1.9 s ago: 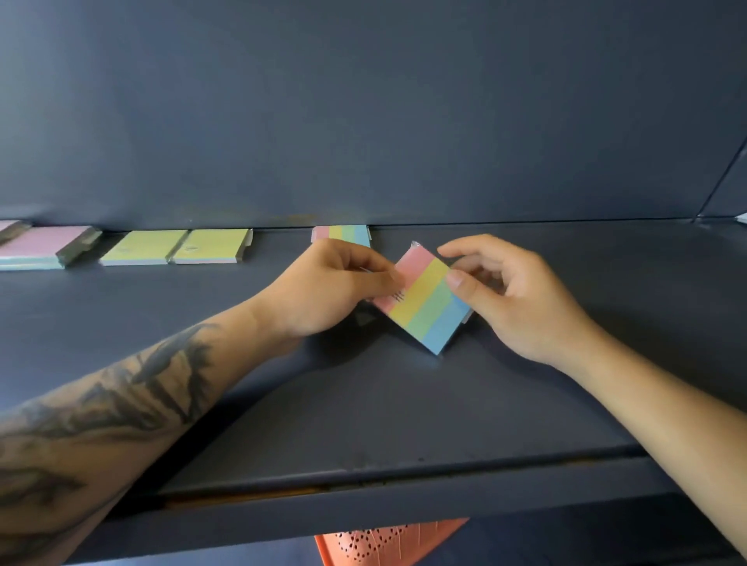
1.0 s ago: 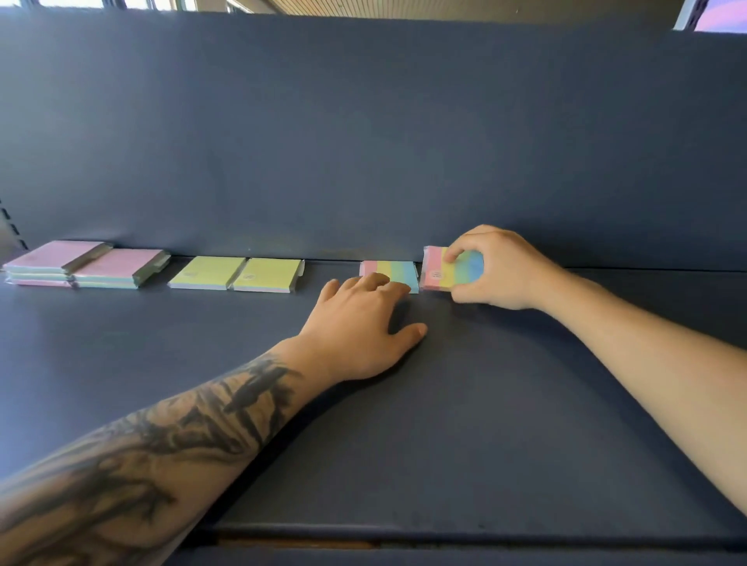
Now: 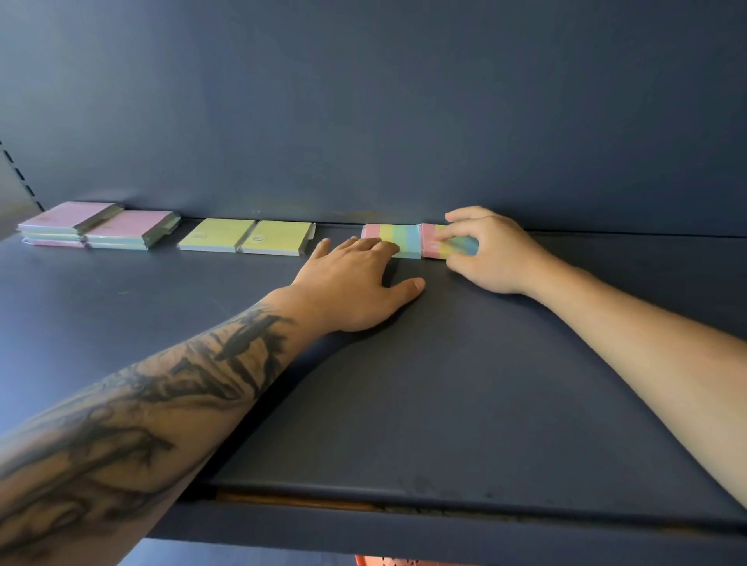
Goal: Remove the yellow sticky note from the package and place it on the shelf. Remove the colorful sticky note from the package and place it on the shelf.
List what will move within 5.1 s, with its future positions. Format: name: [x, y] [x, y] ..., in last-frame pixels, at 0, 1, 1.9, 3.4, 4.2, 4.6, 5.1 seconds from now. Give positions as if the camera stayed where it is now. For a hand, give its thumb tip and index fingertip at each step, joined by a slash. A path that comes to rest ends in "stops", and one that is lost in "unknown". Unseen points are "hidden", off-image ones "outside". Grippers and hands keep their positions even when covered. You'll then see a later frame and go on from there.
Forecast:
rainbow-striped sticky note pack: [448, 242] [427, 239] stops
left hand: [424, 279]/[395, 250] [408, 276]/[378, 247] [415, 288]/[388, 271] [406, 361]/[373, 311] outside unknown
right hand: [449, 256]/[433, 233] [412, 256]/[412, 236] [414, 258]/[416, 233] [454, 314]/[459, 262] unknown

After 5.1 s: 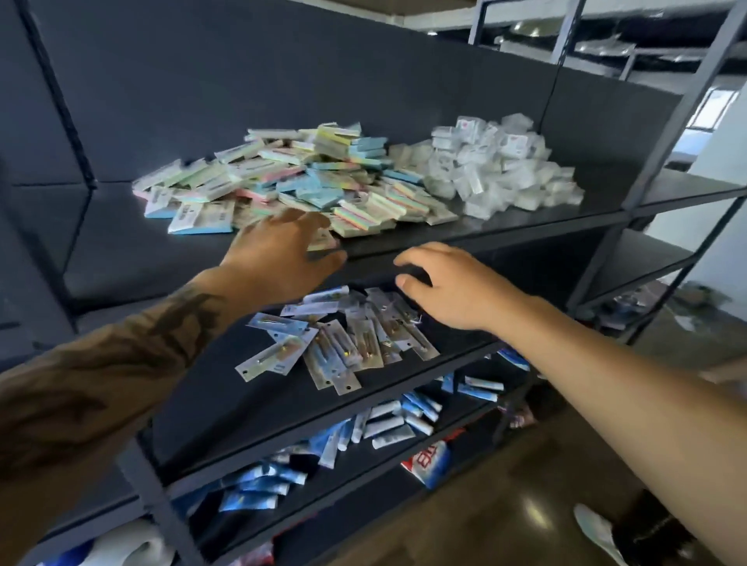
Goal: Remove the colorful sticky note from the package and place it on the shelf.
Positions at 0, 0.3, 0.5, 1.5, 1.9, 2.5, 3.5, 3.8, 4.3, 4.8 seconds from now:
rainbow-striped sticky note pack: [322, 240] [322, 240] [315, 230] [286, 320] hidden hidden hidden hidden hidden hidden
left hand: [346, 253]/[329, 223] [336, 225]/[309, 188] [337, 232]/[312, 216] [286, 330]/[277, 289] unknown
right hand: [399, 275]/[395, 257] [416, 224]/[412, 193] [429, 220]/[416, 173] [384, 245]/[352, 244] outside unknown

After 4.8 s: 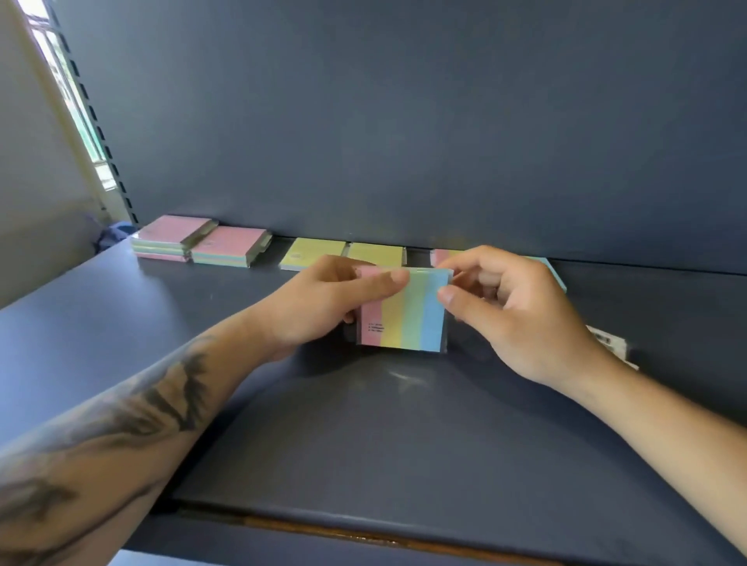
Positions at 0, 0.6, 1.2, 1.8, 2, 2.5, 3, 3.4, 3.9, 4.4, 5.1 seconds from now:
rainbow-striped sticky note pack: [403, 309] [434, 300] [466, 261] stops
pink sticky note pack: [608, 345] [608, 345] [608, 345] [608, 345] [608, 345] [648, 382] [623, 336] [588, 320] [354, 310] [174, 241] [184, 233]
left hand: [409, 280]/[382, 312] [437, 272]/[412, 310] [433, 336]/[420, 299] [435, 338]/[419, 301] [434, 338]/[421, 304] [543, 368]/[565, 338] [546, 321]/[529, 340] [534, 315]/[506, 330] [310, 337]/[302, 315] [127, 327]/[149, 294] [138, 319]/[150, 291]
right hand: [442, 291]/[434, 279] [427, 352]/[432, 284] [459, 286]/[467, 260] [462, 275]/[463, 256] [480, 266]/[472, 242] [590, 390]/[583, 354] [614, 311]/[619, 275] [554, 369]/[558, 299] [357, 331]/[355, 276] [202, 263]/[219, 229] [223, 248]/[226, 227]

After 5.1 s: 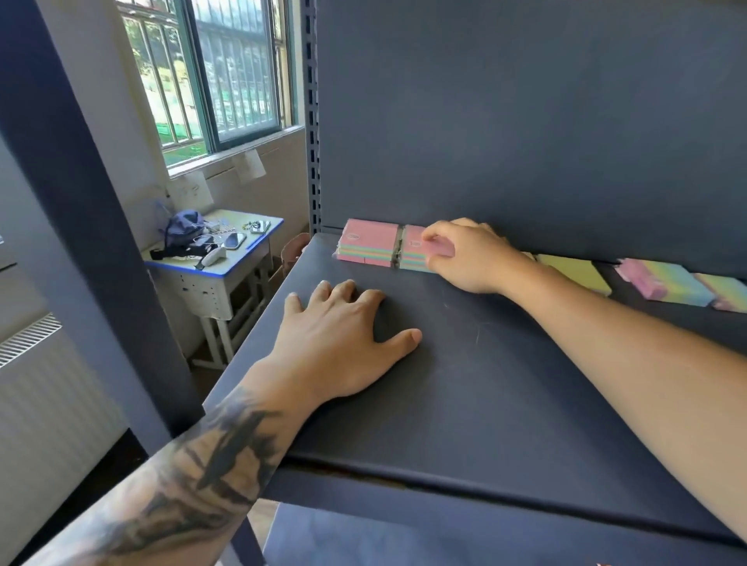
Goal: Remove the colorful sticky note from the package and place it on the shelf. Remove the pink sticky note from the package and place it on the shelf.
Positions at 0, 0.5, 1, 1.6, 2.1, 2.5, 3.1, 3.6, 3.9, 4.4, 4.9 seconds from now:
left hand: [419, 329]/[384, 298] [510, 359]/[466, 328] outside unknown
right hand: [431, 256]/[423, 234] [550, 350]/[540, 306] outside unknown

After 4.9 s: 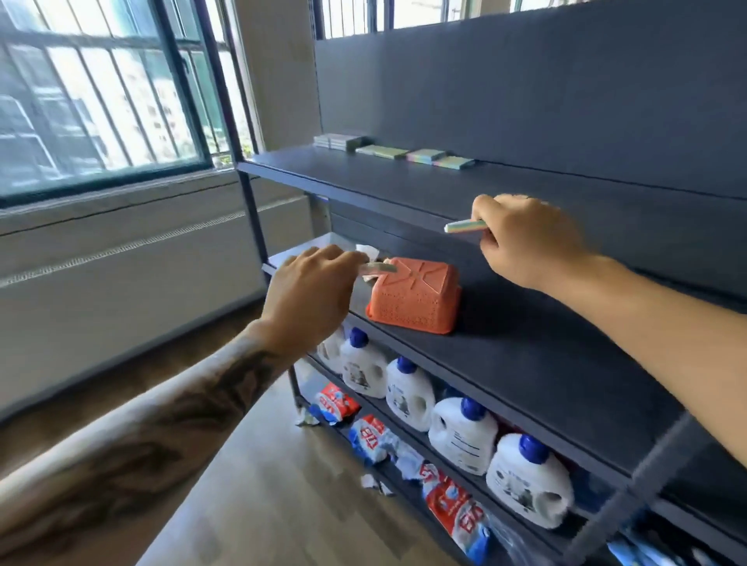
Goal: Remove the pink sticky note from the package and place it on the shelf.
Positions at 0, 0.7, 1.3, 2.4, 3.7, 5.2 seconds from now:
pink sticky note pack: [376, 268] [431, 181] [451, 182] [467, 146] [353, 143] [326, 132]
pink sticky note pack: [466, 225] [486, 172] [491, 180] [480, 174] hidden hidden
left hand: [346, 272]/[366, 255] [419, 180]/[432, 169] [450, 184]/[459, 172] [446, 156]/[453, 162] [329, 147]/[336, 151] [301, 150]/[309, 149]
right hand: [490, 230]/[487, 222] [504, 176]/[499, 169] [498, 177]/[488, 179] [469, 153]/[472, 149] [343, 149]/[356, 137] [322, 137]/[332, 127]

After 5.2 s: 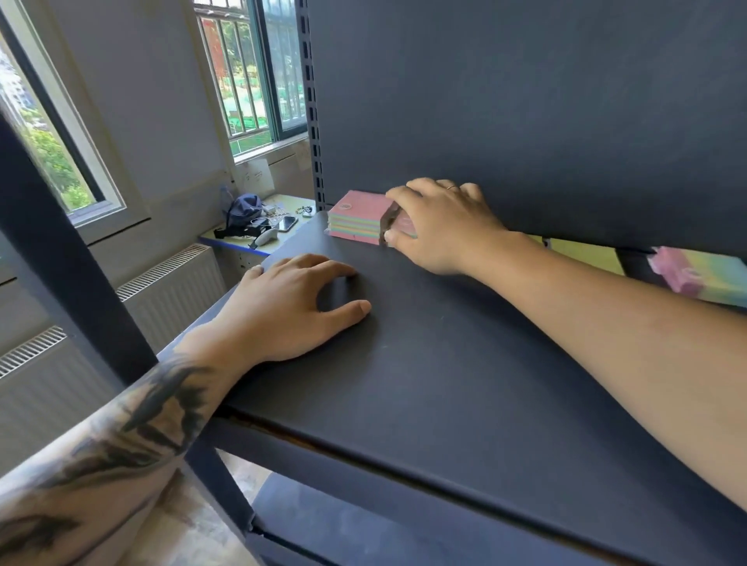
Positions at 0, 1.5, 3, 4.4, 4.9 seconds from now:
pink sticky note pack: hidden outside [429, 254] [435, 217] [435, 217]
left hand: [372, 298]/[359, 268] outside [454, 286]/[426, 226] [451, 263]/[434, 213] [654, 431]/[594, 353]
right hand: [387, 229]/[392, 194] outside [509, 347]/[487, 304] [508, 351]/[489, 306] [727, 465]/[680, 374]

